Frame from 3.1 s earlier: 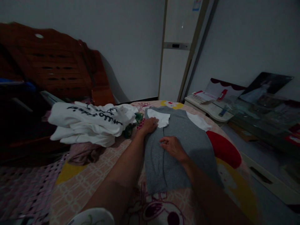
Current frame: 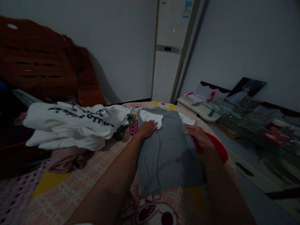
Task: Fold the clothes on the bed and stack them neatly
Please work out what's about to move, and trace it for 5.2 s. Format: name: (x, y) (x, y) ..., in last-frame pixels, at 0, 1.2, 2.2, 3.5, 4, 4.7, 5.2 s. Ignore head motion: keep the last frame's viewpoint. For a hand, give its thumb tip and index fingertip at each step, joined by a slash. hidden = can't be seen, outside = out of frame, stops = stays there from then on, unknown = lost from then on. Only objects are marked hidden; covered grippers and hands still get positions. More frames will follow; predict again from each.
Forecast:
grey knit top with white sleeves: (170, 148) (168, 146) (165, 147) stops
left hand: (156, 128)/(157, 124) (157, 128)/(158, 124) (159, 124)/(160, 118) (155, 123)/(155, 126) (157, 118)/(158, 119) (158, 124)/(158, 121) (158, 116)/(159, 116)

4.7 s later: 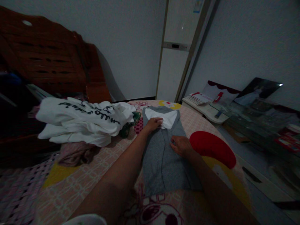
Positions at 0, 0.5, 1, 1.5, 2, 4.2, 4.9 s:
left hand: (163, 123)/(163, 120) (164, 115)/(165, 115) (156, 123)/(160, 120) (154, 121)/(156, 120) (167, 129)/(169, 127) (175, 113)/(176, 109) (181, 123)/(182, 119)
right hand: (170, 144)/(172, 143) (177, 136)/(178, 138) (170, 143)/(171, 144) (167, 141)/(166, 132) stops

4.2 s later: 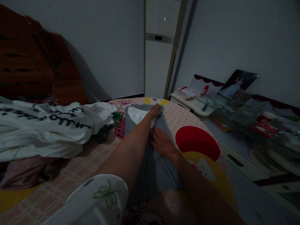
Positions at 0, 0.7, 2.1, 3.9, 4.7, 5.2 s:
grey knit top with white sleeves: (150, 149) (151, 148) (151, 146) (146, 139) (146, 137) (146, 126)
left hand: (160, 110)/(161, 106) (168, 120)/(168, 116) (139, 135)/(139, 126) (152, 161)/(156, 160) (140, 173)/(156, 164) (141, 132)/(144, 127)
right hand: (150, 142)/(150, 131) (151, 142)/(150, 133) (150, 143)/(150, 132) (166, 160)/(165, 155) (169, 155)/(166, 154) (162, 130)/(161, 126)

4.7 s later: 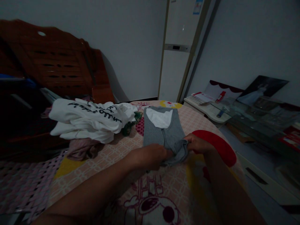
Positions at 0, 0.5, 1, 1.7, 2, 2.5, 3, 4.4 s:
grey knit top with white sleeves: (164, 134) (163, 125) (162, 125) (163, 159) (165, 158) stops
left hand: (158, 163)/(171, 158) (158, 130)/(160, 126) (158, 139)/(163, 136) (162, 151)/(159, 154) (152, 129)/(155, 128) (153, 130)/(156, 129) (162, 136)/(162, 135) (139, 128)/(145, 126)
right hand: (183, 152)/(180, 151) (177, 130)/(175, 126) (174, 140)/(167, 138) (172, 160)/(170, 162) (172, 131)/(171, 132) (169, 133)/(166, 133) (174, 136)/(170, 136) (170, 134)/(168, 134)

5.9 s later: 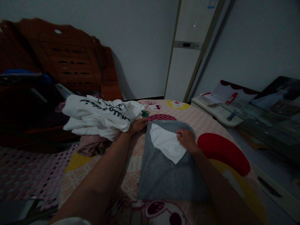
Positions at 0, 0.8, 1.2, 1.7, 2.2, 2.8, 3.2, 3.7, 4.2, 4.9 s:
left hand: (149, 124)/(150, 125) (149, 123)/(150, 123) (172, 139)/(176, 136) (173, 161)/(187, 144) (174, 151)/(180, 151) (158, 130)/(160, 131) (159, 137)/(161, 135) (156, 136)/(158, 134) (159, 133)/(162, 131) (160, 147)/(164, 146)
right hand: (179, 135)/(176, 135) (178, 135)/(175, 135) (177, 135)/(175, 134) (191, 125)/(194, 126) (191, 128)/(192, 131) (189, 125)/(188, 123) (184, 132)/(182, 129) (178, 135)/(175, 134) (167, 157)/(166, 155) (172, 170)/(164, 166)

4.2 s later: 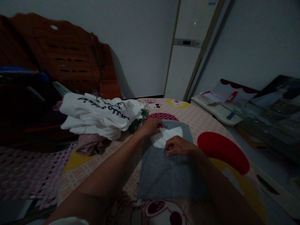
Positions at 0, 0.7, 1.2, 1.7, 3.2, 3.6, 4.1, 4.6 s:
left hand: (159, 132)/(162, 130) (160, 146)/(164, 145) (163, 144)/(164, 145) (159, 141)/(160, 142) (167, 150)/(170, 151) (162, 160)/(166, 160) (165, 149)/(161, 153) (161, 155)/(162, 153)
right hand: (167, 156)/(166, 154) (172, 169)/(164, 165) (177, 185)/(168, 182) (178, 184)/(169, 182) (176, 188)/(167, 186) (172, 175)/(166, 178) (171, 153)/(169, 155) (184, 157)/(181, 154)

